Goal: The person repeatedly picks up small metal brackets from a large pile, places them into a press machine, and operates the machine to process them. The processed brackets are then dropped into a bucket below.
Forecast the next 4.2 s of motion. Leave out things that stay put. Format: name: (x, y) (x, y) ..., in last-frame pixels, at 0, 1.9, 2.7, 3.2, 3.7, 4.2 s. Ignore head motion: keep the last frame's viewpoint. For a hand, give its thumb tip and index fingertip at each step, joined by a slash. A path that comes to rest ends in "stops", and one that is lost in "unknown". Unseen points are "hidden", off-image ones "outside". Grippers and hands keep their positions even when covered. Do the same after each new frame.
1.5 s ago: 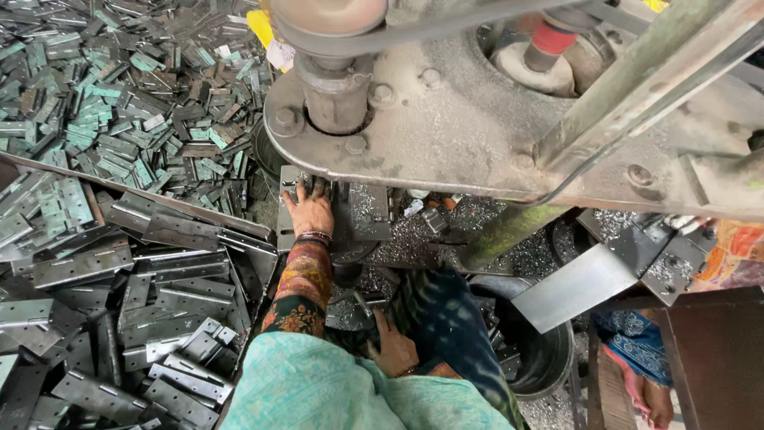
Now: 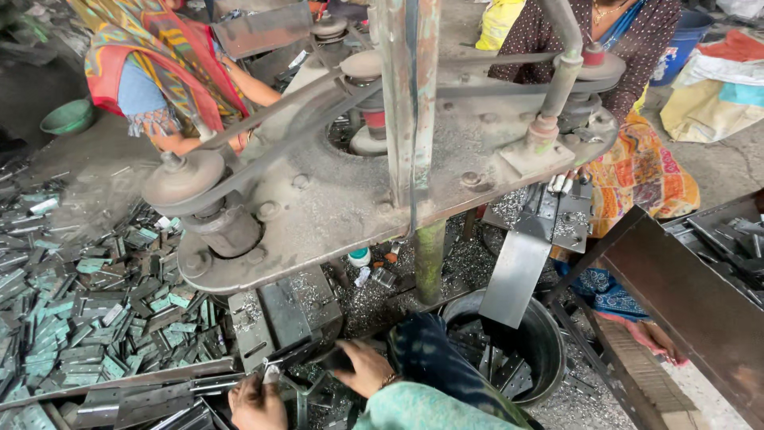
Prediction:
bent metal lever with black grip: (335, 358) hidden (365, 392) (361, 382) (377, 391) (372, 386)
steel hinge bracket: (290, 352) (251, 314) (289, 301) (291, 295) (290, 289) hidden
left hand: (272, 371)/(263, 373) (273, 340)/(263, 324) (294, 320)/(288, 309) (286, 313)/(287, 304) (293, 310)/(288, 295) (268, 414)/(248, 401)
right hand: (337, 376)/(341, 343) (382, 385)/(389, 348) (372, 414)/(367, 369) (372, 413)/(366, 370) (380, 408)/(375, 369) (382, 402)/(369, 373)

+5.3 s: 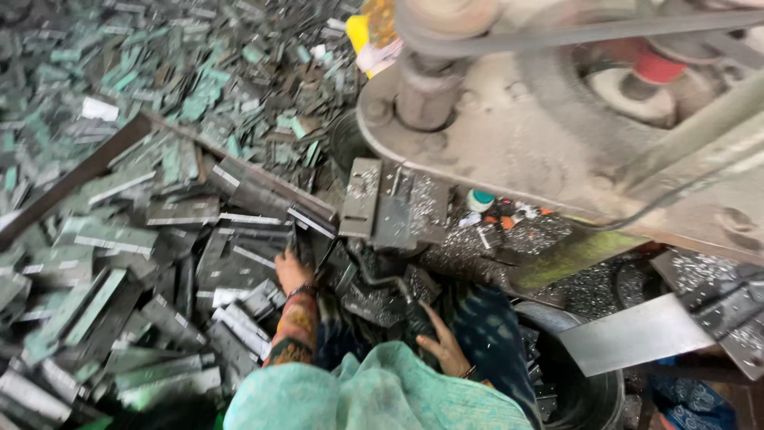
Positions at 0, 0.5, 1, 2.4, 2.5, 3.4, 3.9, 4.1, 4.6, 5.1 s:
bent metal lever with black grip: (419, 319) (409, 331) (414, 302) (414, 305) (411, 303) (410, 304) (411, 297) (413, 310) (408, 294) (406, 306)
steel hinge bracket: (297, 242) (274, 259) (325, 223) (395, 208) (395, 208) (385, 218) (392, 204) (392, 199) (391, 188) (389, 190)
left hand: (307, 259)/(289, 241) (286, 258)/(263, 246) (321, 226)/(306, 214) (394, 249)/(396, 228) (394, 250)/(395, 231) (373, 251)/(374, 235) (377, 237)/(380, 224) (379, 238)/(381, 219) (382, 224)/(378, 219) (387, 220)/(380, 214)
right hand: (418, 336)/(420, 301) (408, 352)/(410, 313) (414, 322)/(418, 287) (415, 324)/(420, 290) (415, 323)/(420, 290) (403, 321)/(419, 285) (407, 319)/(425, 291) (403, 323)/(424, 292) (402, 312)/(420, 282) (397, 321)/(416, 288)

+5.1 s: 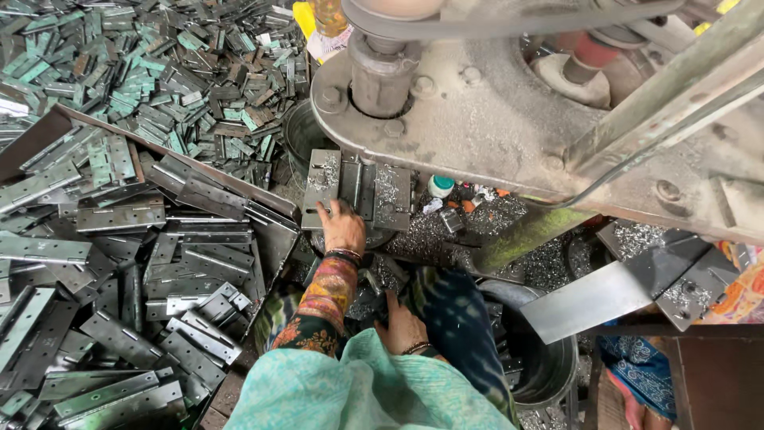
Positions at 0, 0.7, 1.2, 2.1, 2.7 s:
bent metal lever with black grip: (383, 306) (385, 317) (382, 322) (379, 316) (384, 298)
steel hinge bracket: (357, 191) (359, 196) (359, 196) (355, 180) (358, 216)
left hand: (358, 222)/(350, 216) (356, 224)/(352, 225) (355, 214)/(352, 212) (351, 200)/(350, 186) (352, 259)/(350, 246)

